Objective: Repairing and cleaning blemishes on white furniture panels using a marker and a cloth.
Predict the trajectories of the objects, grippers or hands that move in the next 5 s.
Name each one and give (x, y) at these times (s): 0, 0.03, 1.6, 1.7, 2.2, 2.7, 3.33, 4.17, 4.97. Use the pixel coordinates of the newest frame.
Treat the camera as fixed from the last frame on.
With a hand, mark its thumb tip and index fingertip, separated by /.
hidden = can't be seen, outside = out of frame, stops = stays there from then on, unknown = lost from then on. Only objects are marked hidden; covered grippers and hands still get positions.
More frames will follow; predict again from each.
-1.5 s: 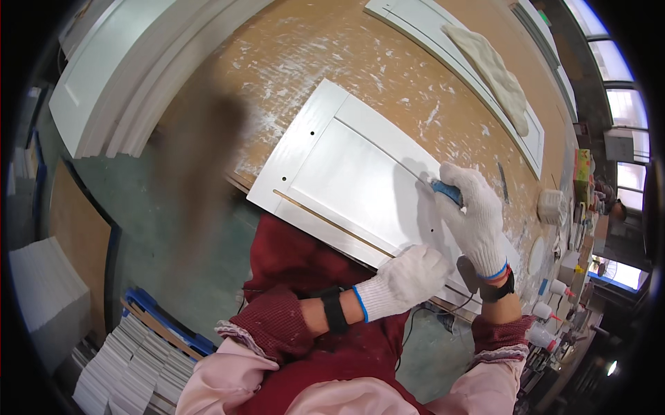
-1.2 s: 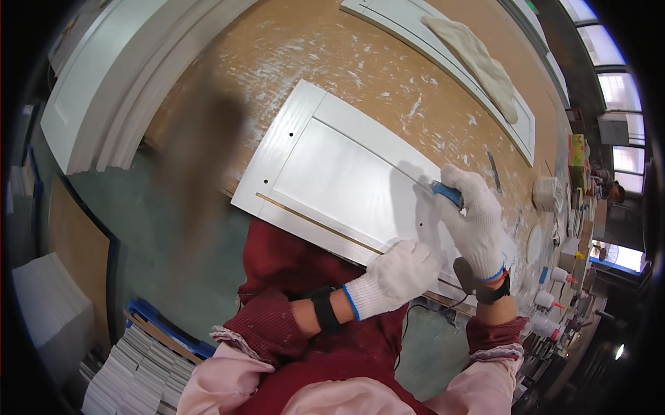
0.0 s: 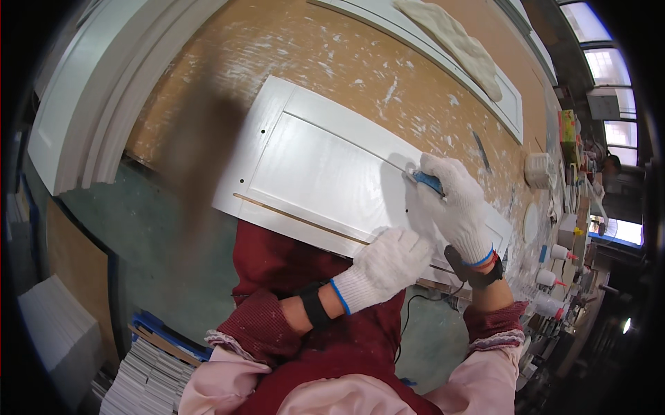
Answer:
blue and white touch-up marker: (426, 179) (422, 178) (441, 210) (430, 196) (415, 179) (428, 191) (448, 208) (482, 234) (492, 248)
left hand: (411, 263)/(426, 241) (411, 263)/(426, 241) (334, 265)/(352, 248) (337, 263)/(350, 240) (342, 268)/(359, 236) (340, 266)/(358, 236) (340, 268)/(360, 236) (359, 277)/(387, 248) (366, 277)/(395, 249)
right hand: (416, 181)/(418, 163) (418, 180)/(421, 163) (440, 216)/(447, 194) (427, 203)/(432, 179) (412, 182)/(413, 160) (424, 189)/(427, 180) (442, 206)/(445, 198) (477, 235)/(485, 221) (486, 250)/(495, 236)

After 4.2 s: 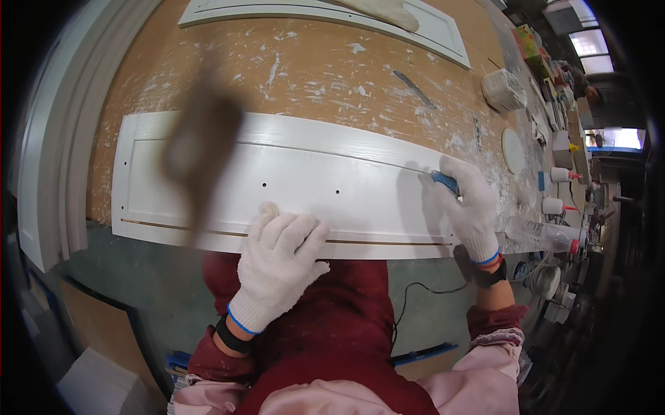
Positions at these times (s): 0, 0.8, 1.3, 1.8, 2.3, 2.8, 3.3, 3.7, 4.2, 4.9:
blue and white touch-up marker: (444, 181) (469, 192) (464, 184) (464, 184) (462, 182) (462, 184) (462, 184) (461, 186) (445, 182) (428, 226)
left hand: (313, 267)/(323, 230) (321, 265)/(335, 229) (322, 264)/(335, 228) (322, 264)/(334, 228) (320, 264)/(336, 228) (322, 263)/(334, 227) (322, 264)/(336, 227) (322, 263)/(337, 227) (312, 264)/(324, 226) (243, 269)/(234, 240)
right hand: (438, 184)/(442, 165) (463, 196)/(468, 178) (459, 189)/(465, 169) (460, 188)/(465, 170) (460, 186)/(465, 169) (461, 187)/(463, 168) (461, 188)/(461, 167) (458, 187)/(458, 171) (443, 185)/(442, 167) (425, 233)/(421, 210)

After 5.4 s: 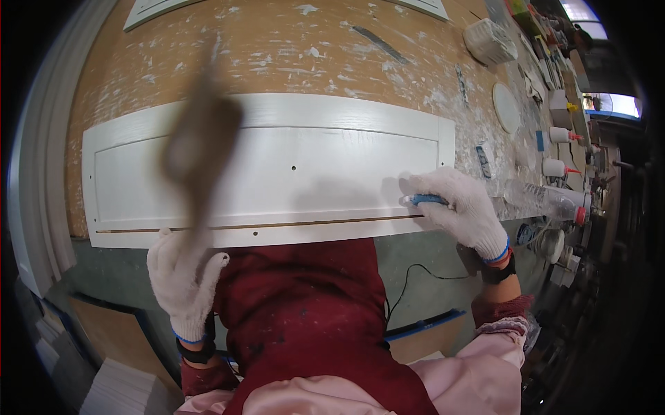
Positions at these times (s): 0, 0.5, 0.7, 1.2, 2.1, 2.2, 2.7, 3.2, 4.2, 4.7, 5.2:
blue and white touch-up marker: (423, 199) (436, 196) (421, 199) (387, 197) (192, 192) (191, 194) (183, 192) (187, 189) (135, 179) (159, 172) (253, 33)
left hand: (212, 259)/(197, 230) (217, 260)/(202, 232) (224, 259)/(208, 230) (217, 254)/(202, 235) (224, 249)/(208, 241) (221, 247)/(205, 240) (218, 248)/(205, 241) (221, 248)/(207, 239) (220, 241)/(210, 232) (218, 243)/(210, 235) (227, 254)/(212, 229)
right hand: (422, 209)/(410, 184) (432, 204)/(422, 186) (420, 208)/(408, 189) (388, 205)/(370, 184) (180, 205)/(180, 192) (184, 205)/(185, 193) (176, 201)/(178, 191) (181, 200)/(183, 189) (121, 201)/(125, 185) (154, 189)/(156, 179) (325, 24)/outside

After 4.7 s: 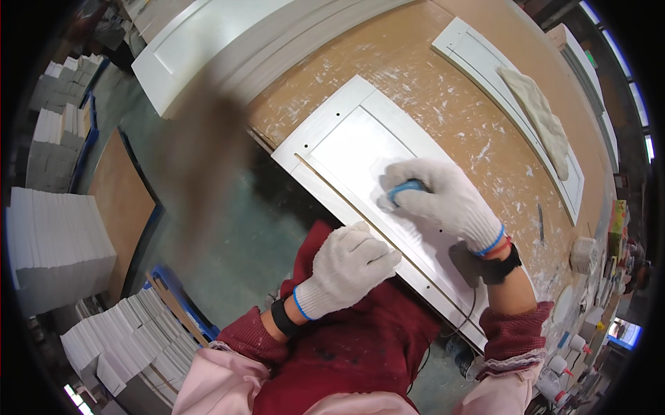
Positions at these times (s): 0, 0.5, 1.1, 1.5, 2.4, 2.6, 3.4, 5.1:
white panel with groove and drilled holes: (418, 203) (418, 203) (418, 203) (441, 231) (415, 208) (419, 209) (443, 217) (438, 221)
blue and white touch-up marker: (404, 188) (506, 166) (504, 160) stops
cream cloth: (538, 117) (538, 117) (538, 117) (538, 117) (518, 84) (522, 88) (426, 162) (391, 201)
left hand: (384, 267)/(394, 260) (376, 278)/(402, 259) (398, 290)/(432, 272) (417, 294)/(447, 272) (410, 264)/(424, 248) (414, 265)/(428, 248) (433, 262)/(436, 248) (399, 237)/(422, 226)
right hand: (398, 197)/(396, 188) (535, 197)/(545, 178) (502, 352)/(506, 344) (512, 332)/(521, 318) (501, 72)/(507, 64) (504, 74)/(508, 76) (394, 212)/(378, 187) (373, 183)/(381, 186)

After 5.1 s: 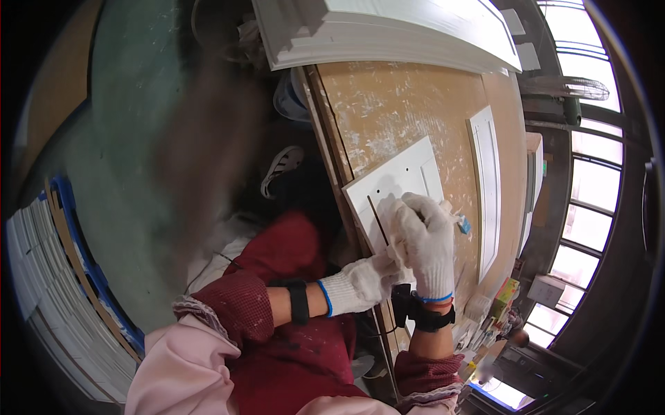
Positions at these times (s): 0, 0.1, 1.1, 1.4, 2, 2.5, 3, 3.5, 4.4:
white panel with groove and drilled holes: (416, 254) (414, 253) (407, 242) (403, 246) (411, 250) (408, 250) (406, 243) (413, 246) (417, 269)
cream cloth: (400, 228) (422, 225) (446, 253) (457, 284) (453, 253) (434, 248) (428, 249) (436, 272) (384, 368)
left hand: (373, 252)/(397, 251) (390, 284)/(407, 265) (379, 283)/(389, 268) (381, 282)/(393, 270) (397, 292)/(405, 266) (398, 308)/(408, 283) (395, 316)/(405, 290) (420, 307)/(431, 274) (361, 319)/(390, 303)
right hand: (396, 209)/(394, 211) (388, 208)/(390, 205) (442, 213)/(438, 209) (441, 262)/(444, 261) (387, 209)/(388, 216) (370, 224)/(371, 220) (365, 229)/(366, 226) (425, 242)/(424, 237) (378, 353)/(372, 348)

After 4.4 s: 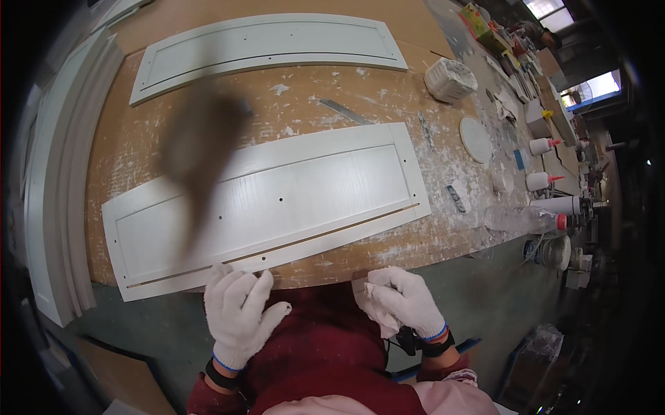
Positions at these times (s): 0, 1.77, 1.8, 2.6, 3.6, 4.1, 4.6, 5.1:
white panel with groove and drilled holes: (260, 206) (258, 209) (259, 207) (263, 209) (261, 217) (260, 229) stops
cream cloth: (379, 309) (417, 241) (418, 238) (424, 266) (412, 272) (437, 251) (407, 229) (382, 223)
left hand: (280, 307)/(264, 278) (345, 246)/(337, 208) (346, 246)/(338, 208) (331, 255)/(327, 221) (328, 263)/(325, 229) (321, 282)/(319, 247) (323, 290)/(321, 252) (322, 288)/(319, 252)
right hand: (372, 289)/(368, 285) (413, 198)/(413, 196) (413, 196)/(413, 195) (435, 228)/(437, 223) (412, 235)/(410, 232) (436, 205)/(433, 204) (395, 179)/(395, 180) (368, 180)/(370, 178)

